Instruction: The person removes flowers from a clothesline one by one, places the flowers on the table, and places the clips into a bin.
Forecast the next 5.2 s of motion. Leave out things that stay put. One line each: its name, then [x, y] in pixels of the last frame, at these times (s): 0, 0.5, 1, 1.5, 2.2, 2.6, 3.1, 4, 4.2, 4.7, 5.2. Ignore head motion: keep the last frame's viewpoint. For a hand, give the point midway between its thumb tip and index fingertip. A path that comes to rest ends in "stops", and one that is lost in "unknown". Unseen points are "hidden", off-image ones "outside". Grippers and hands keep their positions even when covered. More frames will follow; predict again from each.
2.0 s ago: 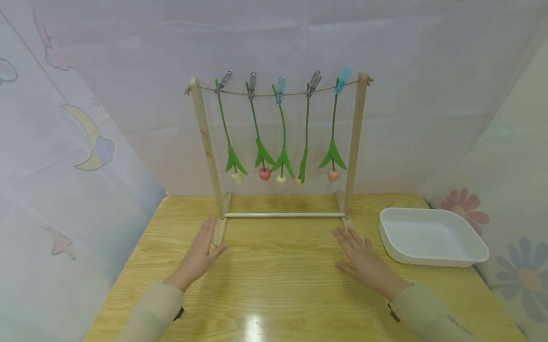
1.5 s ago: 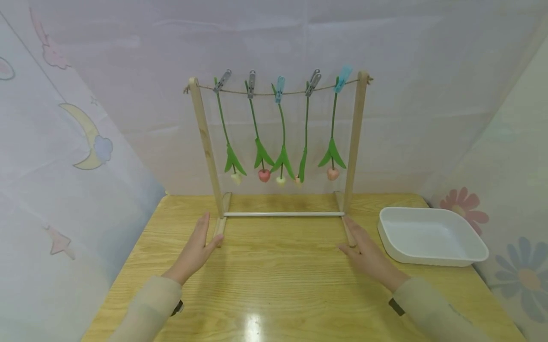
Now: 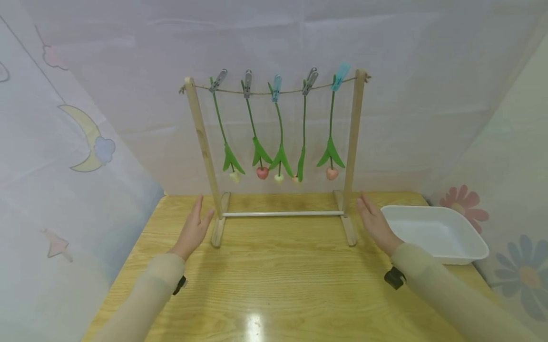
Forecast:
left hand: [210, 201] [208, 188] [198, 174] [199, 166] [202, 158] [206, 156] [210, 160] [212, 163] stops
right hand: [367, 195] [369, 189] [370, 179] [368, 164] [367, 153] [361, 150] [359, 155] stops

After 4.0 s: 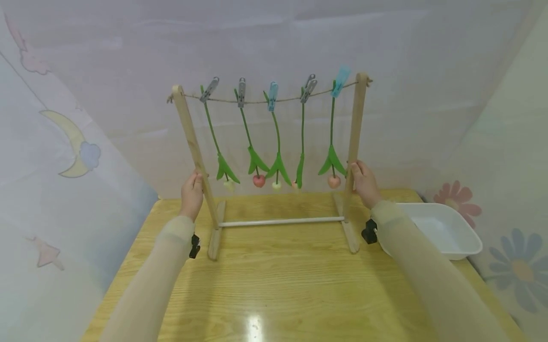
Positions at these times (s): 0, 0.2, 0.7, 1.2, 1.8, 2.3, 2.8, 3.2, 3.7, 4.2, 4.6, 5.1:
left hand: [206, 172] [206, 172] [208, 169] [208, 172] [208, 174] [208, 174] [207, 179] [207, 176] [207, 173] [202, 176] [194, 179] [187, 178]
right hand: [358, 162] [358, 162] [355, 158] [357, 162] [358, 163] [358, 161] [359, 165] [358, 163] [359, 163] [362, 161] [367, 159] [373, 158]

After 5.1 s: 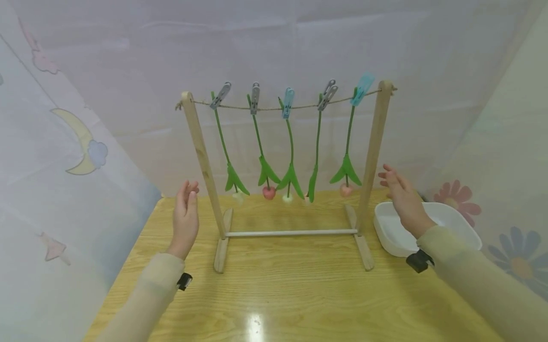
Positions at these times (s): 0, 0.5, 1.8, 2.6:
left hand: [195, 186] [195, 178] [213, 152] [223, 141]
right hand: [394, 168] [400, 161] [341, 129] [292, 112]

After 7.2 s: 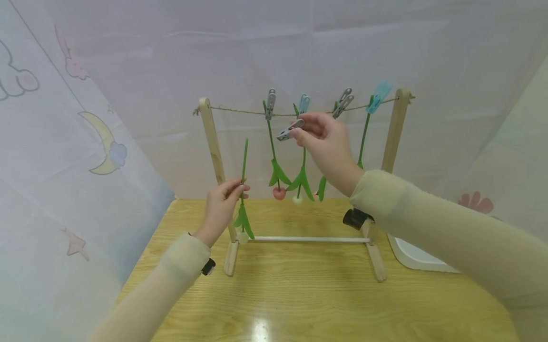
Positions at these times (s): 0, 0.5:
gray clothespin: [290, 130] [303, 141]
left hand: [251, 183] [256, 195]
right hand: [299, 124] [313, 136]

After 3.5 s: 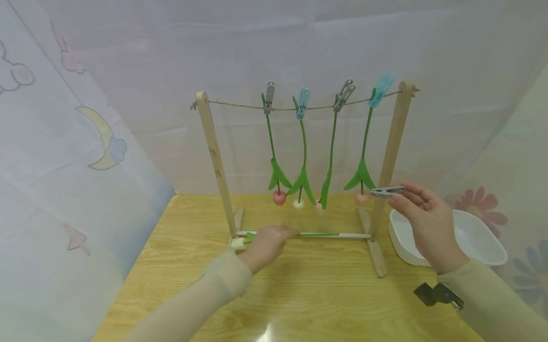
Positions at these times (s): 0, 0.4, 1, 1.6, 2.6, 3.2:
white tulip with green stem: [287, 235] [287, 239] [290, 245] [290, 250] [291, 258] [289, 259]
gray clothespin: [387, 191] [398, 196] [407, 203] [415, 208] [423, 216] [418, 221]
left hand: [297, 236] [304, 240] [308, 246] [313, 253] [315, 262] [313, 264]
right hand: [404, 191] [414, 197] [424, 202] [433, 208] [435, 214] [428, 220]

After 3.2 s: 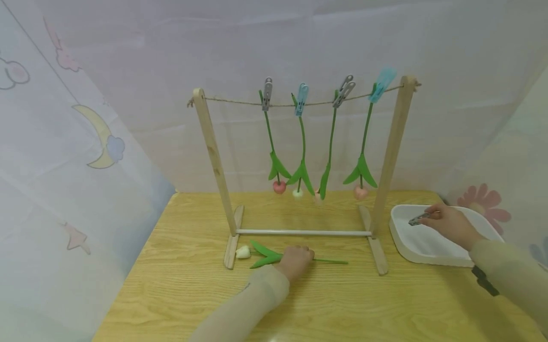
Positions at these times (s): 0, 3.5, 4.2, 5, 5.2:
gray clothespin: [420, 219] [412, 245] [412, 245] [412, 245] hidden
left hand: [313, 263] [284, 241] [273, 223] [269, 207] [269, 202]
right hand: [430, 218] [433, 235] [429, 231] [399, 222] [393, 222]

